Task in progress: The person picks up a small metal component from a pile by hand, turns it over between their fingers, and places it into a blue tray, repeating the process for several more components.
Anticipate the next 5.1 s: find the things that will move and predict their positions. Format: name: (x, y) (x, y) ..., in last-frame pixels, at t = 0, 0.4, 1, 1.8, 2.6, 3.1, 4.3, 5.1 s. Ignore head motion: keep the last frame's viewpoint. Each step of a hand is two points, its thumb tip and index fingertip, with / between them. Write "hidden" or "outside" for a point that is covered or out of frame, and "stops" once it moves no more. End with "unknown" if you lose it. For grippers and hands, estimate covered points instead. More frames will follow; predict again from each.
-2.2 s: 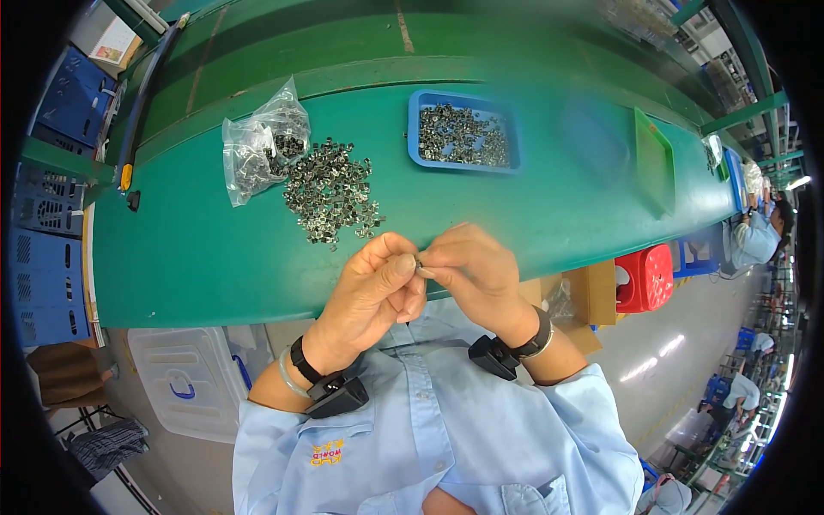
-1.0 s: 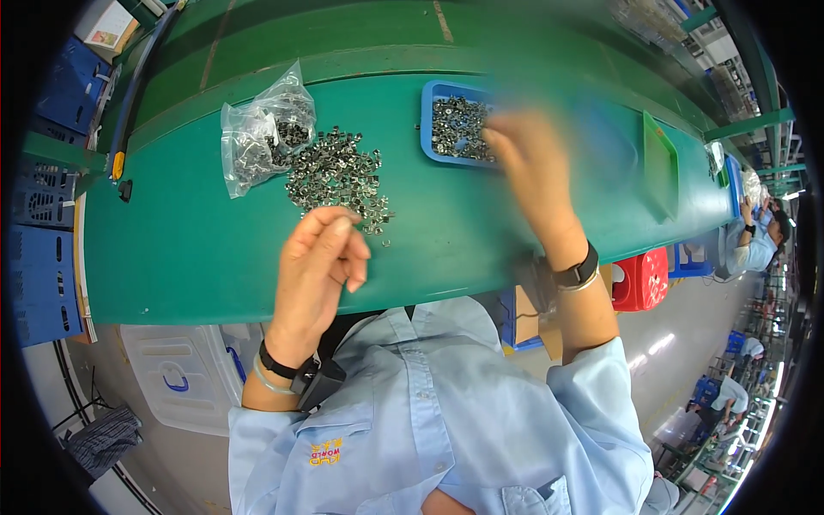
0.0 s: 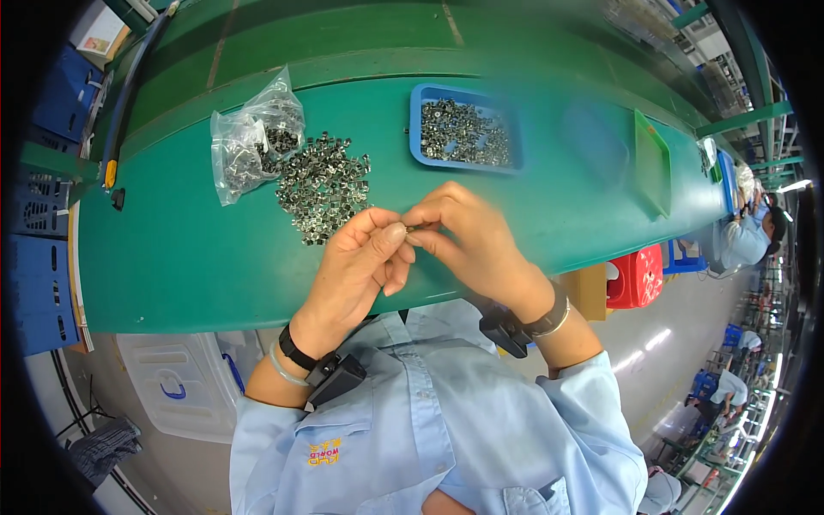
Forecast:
small metal component: (408, 228) (401, 211) (387, 226) (407, 252) (419, 243) (409, 244) (412, 253) (408, 253)
left hand: (392, 226)/(405, 226) (389, 211)/(394, 207) (375, 220)/(394, 216) (395, 249)/(399, 252) (392, 243)/(408, 249) (399, 250)/(404, 243) (393, 254)/(404, 249) (397, 252)/(404, 251)
right hand: (413, 237)/(414, 222) (410, 222)/(414, 206) (396, 234)/(399, 215) (418, 263)/(421, 243) (420, 256)/(429, 239) (416, 258)/(421, 242) (414, 259)/(421, 247) (413, 261)/(422, 249)

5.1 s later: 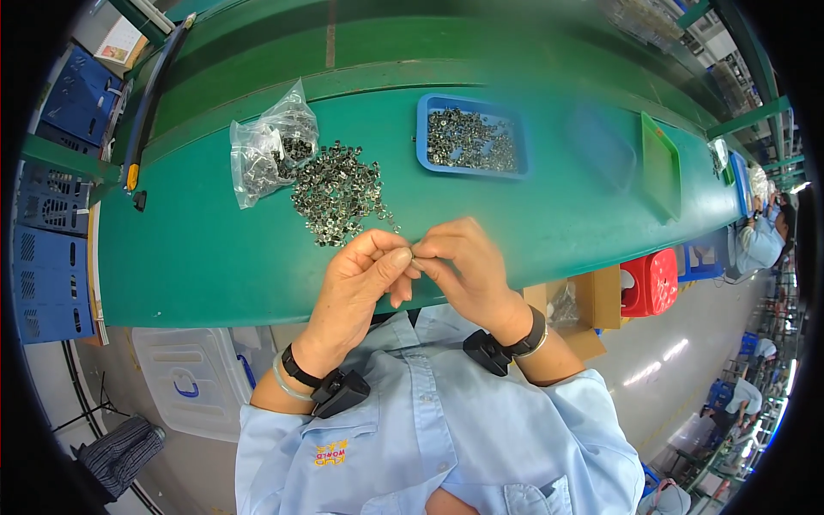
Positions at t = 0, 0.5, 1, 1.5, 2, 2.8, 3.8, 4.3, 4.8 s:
small metal component: hidden hidden hidden hidden hidden hidden (395, 213) (398, 235) (409, 246)
left hand: (401, 252)/(408, 251) (403, 257)/(407, 260) (403, 244)/(413, 253) (404, 247)/(413, 253) (403, 251)/(409, 256) (397, 251)/(405, 255) (352, 238)/(365, 235) (384, 238)/(400, 238) (391, 238)/(407, 246)
right hand: (418, 261)/(425, 250) (419, 272)/(426, 258) (426, 260)/(429, 250) (425, 261)/(429, 247) (422, 263)/(428, 253) (414, 263)/(416, 253) (402, 218)/(407, 208) (406, 247)/(408, 233) (422, 250)/(421, 237)

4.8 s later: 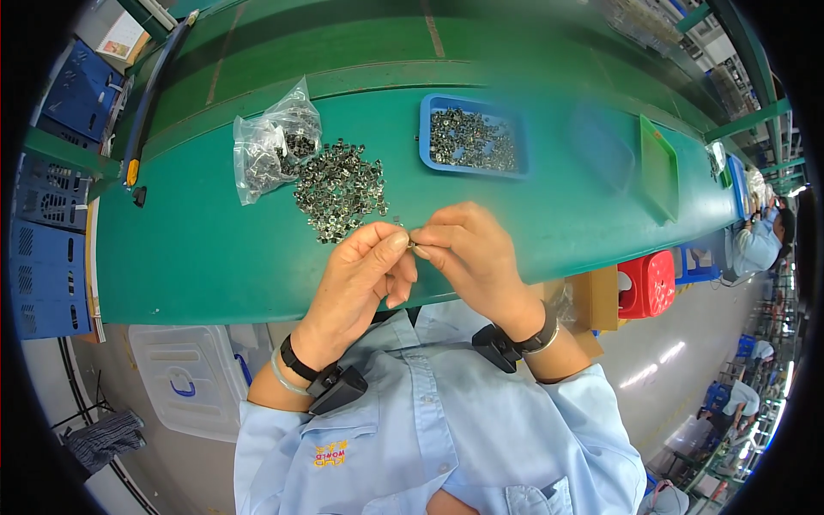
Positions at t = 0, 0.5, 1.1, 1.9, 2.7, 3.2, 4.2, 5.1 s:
small metal component: (412, 243) (415, 252) (419, 254) (425, 247) (428, 268) (427, 257) (435, 254) (424, 262)
left hand: (394, 235)/(409, 243) (399, 240)/(410, 260) (405, 247)/(412, 254) (406, 242)/(413, 251) (410, 256)/(420, 265) (413, 250)/(415, 255) (414, 246)/(425, 259) (411, 253)/(421, 258)
right hand: (425, 248)/(423, 235) (424, 260)/(424, 248) (425, 262)/(430, 248) (429, 256)/(432, 246) (433, 274)/(435, 262) (430, 265)/(435, 255) (438, 261)/(438, 252) (426, 267)/(430, 256)

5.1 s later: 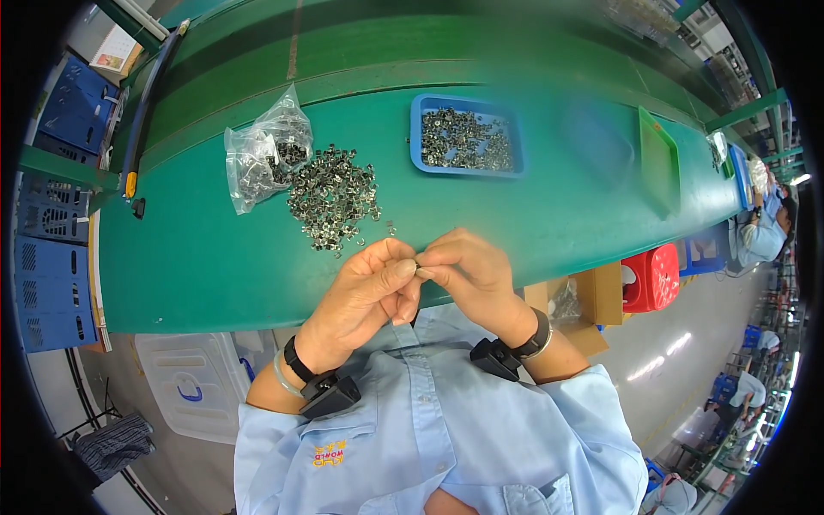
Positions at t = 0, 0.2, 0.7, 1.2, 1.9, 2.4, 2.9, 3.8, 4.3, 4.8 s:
small metal component: hidden hidden hidden hidden (398, 256) (406, 250) (423, 259) (404, 276) (404, 272) (410, 270)
left hand: (403, 258)/(414, 263) (399, 252)/(416, 267) (394, 244)/(410, 259) (322, 238)/(334, 239) (383, 249)/(398, 255) (391, 248)/(399, 249) (405, 252)/(411, 255) (386, 270)/(396, 272) (389, 265)/(396, 268) (394, 262)/(402, 269)
right hand: (420, 271)/(424, 260) (422, 265)/(422, 258) (429, 252)/(428, 245) (432, 204)/(425, 193) (411, 263)/(406, 248) (415, 254)/(413, 245) (422, 259)/(424, 252) (412, 280)/(413, 269) (411, 283)/(411, 271) (418, 278)/(421, 269)

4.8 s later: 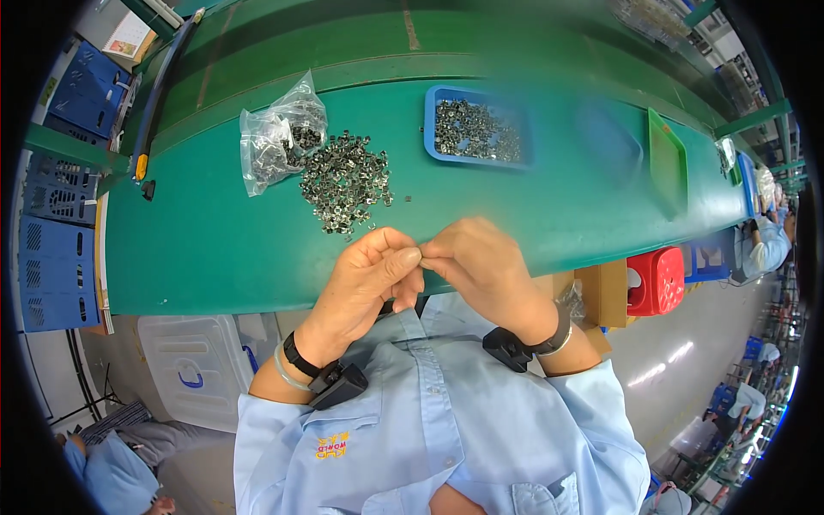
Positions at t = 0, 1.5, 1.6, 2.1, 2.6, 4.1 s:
small metal component: (421, 254) (429, 231) (432, 236) (416, 249) (415, 252) (421, 247)
left hand: (405, 245)/(413, 253) (415, 233)/(428, 236) (419, 236)/(431, 242) (403, 246)/(417, 253) (400, 246)/(419, 254) (404, 241)/(413, 249)
right hand: (428, 262)/(432, 253) (431, 237)/(433, 224) (433, 244)/(434, 232) (430, 257)/(425, 243) (427, 260)/(428, 244) (429, 258)/(432, 247)

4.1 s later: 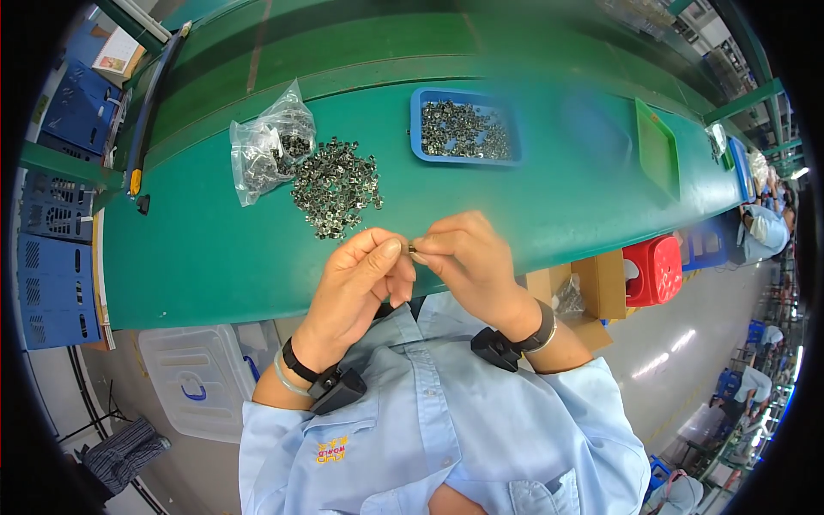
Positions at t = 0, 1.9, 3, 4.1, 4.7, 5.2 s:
left hand: (395, 243)/(404, 250) (310, 223)/(324, 221) (389, 231)/(405, 240) (386, 233)/(401, 240) (394, 238)/(399, 245) (390, 237)/(400, 247)
right hand: (421, 258)/(423, 247) (466, 141)/(464, 131) (415, 251)/(415, 234) (415, 247)/(416, 236) (416, 253)/(416, 241) (416, 255)/(419, 244)

